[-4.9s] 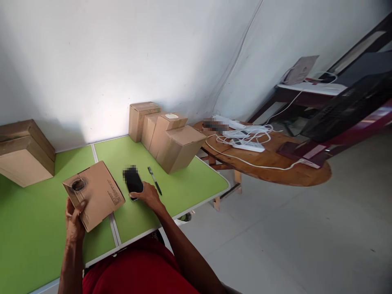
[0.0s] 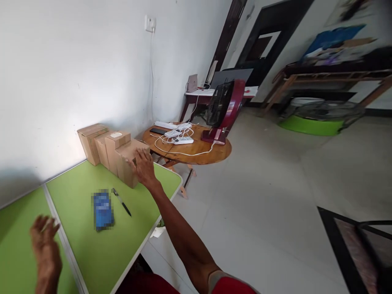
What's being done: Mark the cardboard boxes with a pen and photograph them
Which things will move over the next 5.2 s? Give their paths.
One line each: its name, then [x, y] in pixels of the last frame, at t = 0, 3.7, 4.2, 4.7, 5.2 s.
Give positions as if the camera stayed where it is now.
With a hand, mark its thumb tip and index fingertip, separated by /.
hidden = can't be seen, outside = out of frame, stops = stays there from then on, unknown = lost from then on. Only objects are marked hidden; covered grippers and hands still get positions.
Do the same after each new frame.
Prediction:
wide taped cardboard box: [130, 163] [78, 262] [76, 252] [74, 243] [72, 236]
right hand: [126, 157]/[131, 149] [114, 208]/[87, 230] unknown

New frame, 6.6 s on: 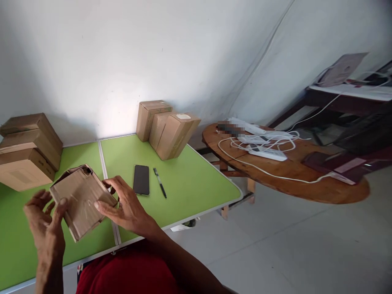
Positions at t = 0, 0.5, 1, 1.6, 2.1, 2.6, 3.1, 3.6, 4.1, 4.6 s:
wide taped cardboard box: [83, 201] [105, 225] [114, 196] [109, 198] [109, 199] [112, 195] [112, 194] [113, 196] stops
black and clear pen: [160, 183] [160, 183] [160, 183] [160, 183] [160, 183] [160, 183] [164, 178] [167, 178] [155, 176] [160, 175]
left hand: [65, 198]/[47, 190] [99, 203]/[99, 192] [105, 176]/[106, 170] [111, 175]/[99, 173] [107, 177]/[99, 175] [109, 172]/[103, 169] [105, 173]/[103, 170] [98, 175]/[105, 171] [103, 176]/[109, 172] [103, 177]/[109, 171]
right hand: [94, 206]/[99, 189] [112, 195]/[110, 180] [112, 172]/[114, 155] [116, 176]/[111, 162] [112, 174]/[108, 168] [120, 174]/[117, 168] [168, 188]/[166, 190] [135, 175]/[130, 175] [124, 174]/[123, 175] [123, 177]/[121, 176]

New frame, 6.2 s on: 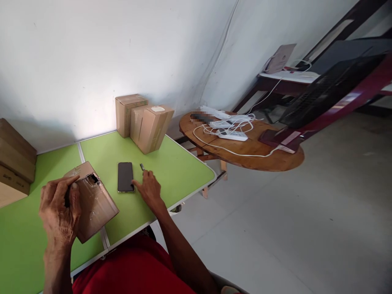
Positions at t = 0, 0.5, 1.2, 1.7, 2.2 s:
wide taped cardboard box: [91, 202] [89, 203] [89, 202] [82, 212] [87, 205]
black smartphone: [126, 176] [118, 177] [124, 182] hidden [121, 191]
right hand: [134, 181]/[140, 177] [116, 191]/[126, 176] [129, 188]/[129, 182] [109, 216]/[98, 194] [124, 194]/[116, 185]

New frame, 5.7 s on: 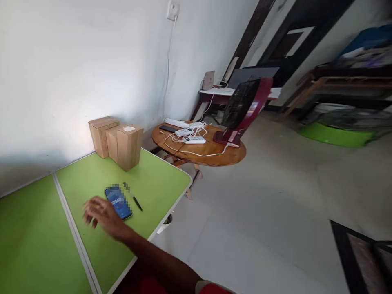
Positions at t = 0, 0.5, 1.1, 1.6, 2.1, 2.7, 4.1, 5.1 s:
tall cardboard box with white label: [129, 147] [131, 147] [146, 161] [140, 170] [103, 222] [60, 225] [67, 286] [65, 285]
right hand: [84, 206]/[84, 209] [125, 136]/[128, 129] [176, 143]/[165, 150] [164, 162]/[152, 169] [102, 215]/[105, 192] [83, 250]/[92, 206] [60, 241]/[63, 212] [47, 265]/[55, 219]

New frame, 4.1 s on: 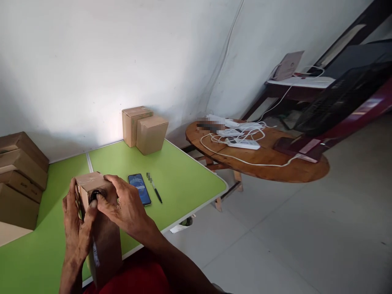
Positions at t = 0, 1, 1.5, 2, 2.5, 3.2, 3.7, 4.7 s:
tall cardboard box with white label: [100, 227] [95, 226] [94, 226] [96, 226] [110, 226] [110, 229] [110, 228] [103, 230]
black and clear pen: [154, 188] [154, 188] [154, 188] [158, 187] [157, 185] [132, 202] [146, 190] [154, 178]
left hand: [92, 197]/[72, 179] [89, 209]/[65, 180] [86, 203]/[61, 180] [92, 212]/[68, 186] [102, 206]/[86, 185] [104, 210]/[85, 187] [104, 210]/[85, 187] [91, 210]/[83, 191]
right hand: [94, 198]/[97, 178] [84, 211]/[92, 182] [145, 188]/[149, 180] [166, 196]/[165, 199] [137, 190]/[134, 191] [111, 200]/[113, 203] [124, 183]/[127, 189] [160, 188]/[161, 190]

